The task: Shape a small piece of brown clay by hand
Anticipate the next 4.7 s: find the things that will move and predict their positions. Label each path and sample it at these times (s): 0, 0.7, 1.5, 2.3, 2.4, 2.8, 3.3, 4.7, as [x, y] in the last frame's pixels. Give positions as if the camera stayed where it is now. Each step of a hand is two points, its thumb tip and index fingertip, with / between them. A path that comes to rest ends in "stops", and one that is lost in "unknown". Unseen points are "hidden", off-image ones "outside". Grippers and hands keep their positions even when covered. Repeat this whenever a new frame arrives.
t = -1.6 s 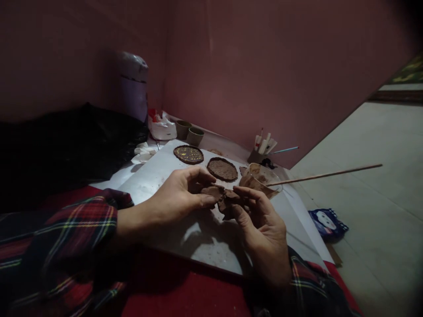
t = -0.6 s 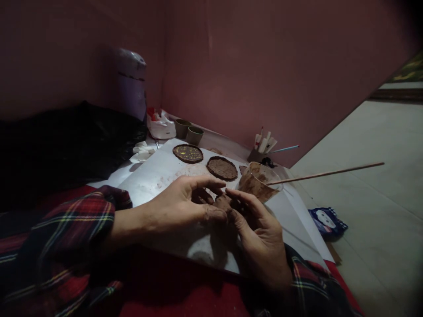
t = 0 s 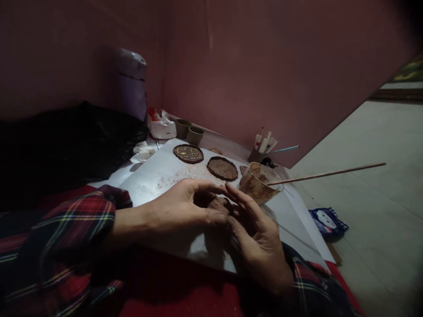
small lump of brown clay: [220, 208] [217, 196] [209, 202] [218, 201] stops
left hand: [232, 218]/[240, 198] [226, 195]/[219, 172] [224, 202]/[220, 184] [224, 197]/[225, 185] [222, 195]/[224, 187] [225, 201]/[222, 189] [228, 200]/[226, 186] [230, 204]/[228, 198]
right hand: [226, 216]/[227, 187] [236, 209]/[233, 188] [223, 215]/[219, 199] [216, 220]/[224, 190] [213, 227]/[225, 189] [221, 222]/[226, 192] [226, 217]/[228, 188] [219, 218]/[222, 189]

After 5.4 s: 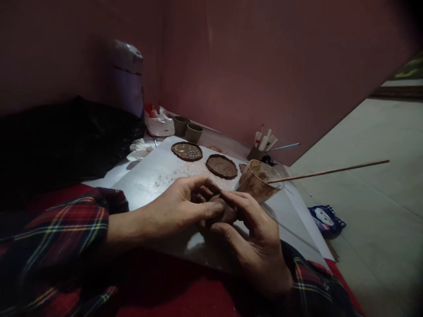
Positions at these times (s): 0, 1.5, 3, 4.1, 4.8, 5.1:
left hand: [225, 206]/[227, 201] [226, 203]/[225, 200] [232, 223]/[226, 204] [228, 222]/[225, 206] stops
right hand: [217, 222]/[220, 193] [226, 215]/[230, 197] [224, 217]/[226, 199] [223, 217]/[223, 200] stops

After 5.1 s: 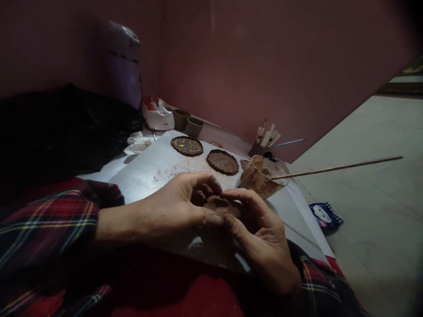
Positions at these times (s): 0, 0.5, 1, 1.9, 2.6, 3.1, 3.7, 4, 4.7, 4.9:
small lump of brown clay: [223, 208] [222, 208] [222, 208] [225, 204] [217, 200] [230, 200] [228, 205] [227, 207] [225, 200] [226, 196]
left hand: [228, 222]/[225, 203] [228, 221]/[225, 204] [229, 221]/[225, 203] [234, 219]/[230, 202] [228, 211]/[226, 204] [232, 195]/[228, 186] [234, 204]/[234, 198] [233, 207]/[229, 200] [233, 199]/[225, 196] [231, 198]/[228, 193]
right hand: [223, 215]/[223, 197] [223, 214]/[224, 196] [223, 215]/[224, 197] [229, 211]/[228, 193] [227, 209]/[225, 199] [231, 214]/[239, 187] [221, 219]/[228, 189] [222, 219]/[228, 193] [239, 197]/[233, 190] [242, 188]/[235, 185]

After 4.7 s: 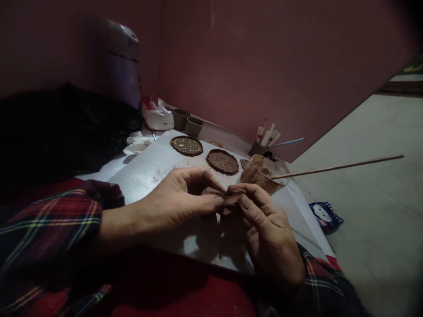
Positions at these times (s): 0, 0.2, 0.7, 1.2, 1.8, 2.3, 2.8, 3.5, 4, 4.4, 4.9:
small lump of brown clay: [226, 199] [226, 195] [231, 190] [226, 197] [222, 203] [227, 207] [228, 206] [227, 205] [229, 201] stops
left hand: [233, 198]/[226, 195] [232, 197]/[229, 192] [223, 202]/[231, 191] [227, 208]/[250, 197] [226, 215]/[244, 198] [236, 223]/[234, 171] [236, 233]/[246, 187] [227, 221]/[241, 186] [238, 230]/[244, 182] [234, 214]/[242, 180] [237, 214]/[242, 180]
right hand: [240, 196]/[234, 189] [242, 187]/[236, 184] [245, 178]/[233, 185] [243, 178]/[229, 186] [234, 203]/[222, 185] [252, 220]/[226, 185] [234, 220]/[228, 187] [231, 217]/[231, 189] [240, 211]/[233, 187] [232, 214]/[233, 188] [231, 217]/[235, 185]

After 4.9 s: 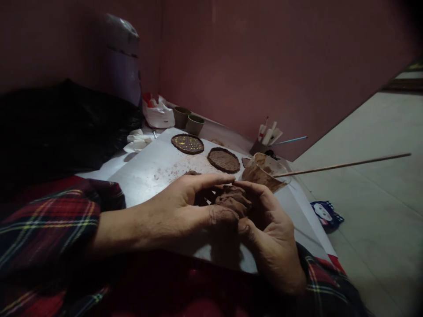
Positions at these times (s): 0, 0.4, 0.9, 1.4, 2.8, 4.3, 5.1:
small lump of brown clay: [232, 203] [232, 203] [231, 206] [230, 212] [219, 209] [219, 214] [219, 214]
left hand: [240, 215]/[244, 180] [240, 216]/[247, 184] [242, 219]/[251, 192] [242, 224]/[241, 210] [245, 223]/[244, 217] [246, 221]/[245, 227] [235, 236]/[245, 221]
right hand: [233, 218]/[237, 185] [228, 216]/[236, 189] [227, 220]/[234, 191] [233, 231]/[233, 198] [227, 222]/[221, 189] [236, 220]/[222, 195] [222, 218]/[223, 194]

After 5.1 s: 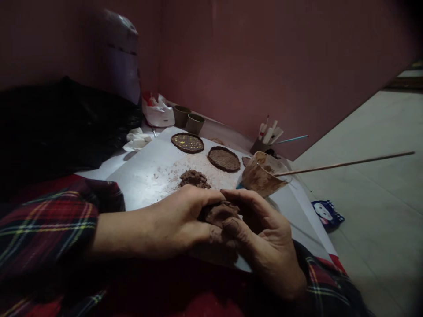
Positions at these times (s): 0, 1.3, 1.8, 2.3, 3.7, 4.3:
small lump of brown clay: [221, 215] [225, 204] [232, 200] [229, 203] [230, 210] [232, 215]
left hand: [238, 238]/[247, 223] [239, 198]/[240, 207] [243, 211]/[250, 181] [233, 207]/[237, 201] [234, 208]/[236, 210] [237, 209]/[231, 208]
right hand: [224, 219]/[225, 195] [227, 217]/[227, 189] [243, 211]/[226, 191] [224, 217]/[224, 201] [218, 225]/[223, 189] [219, 227]/[220, 192]

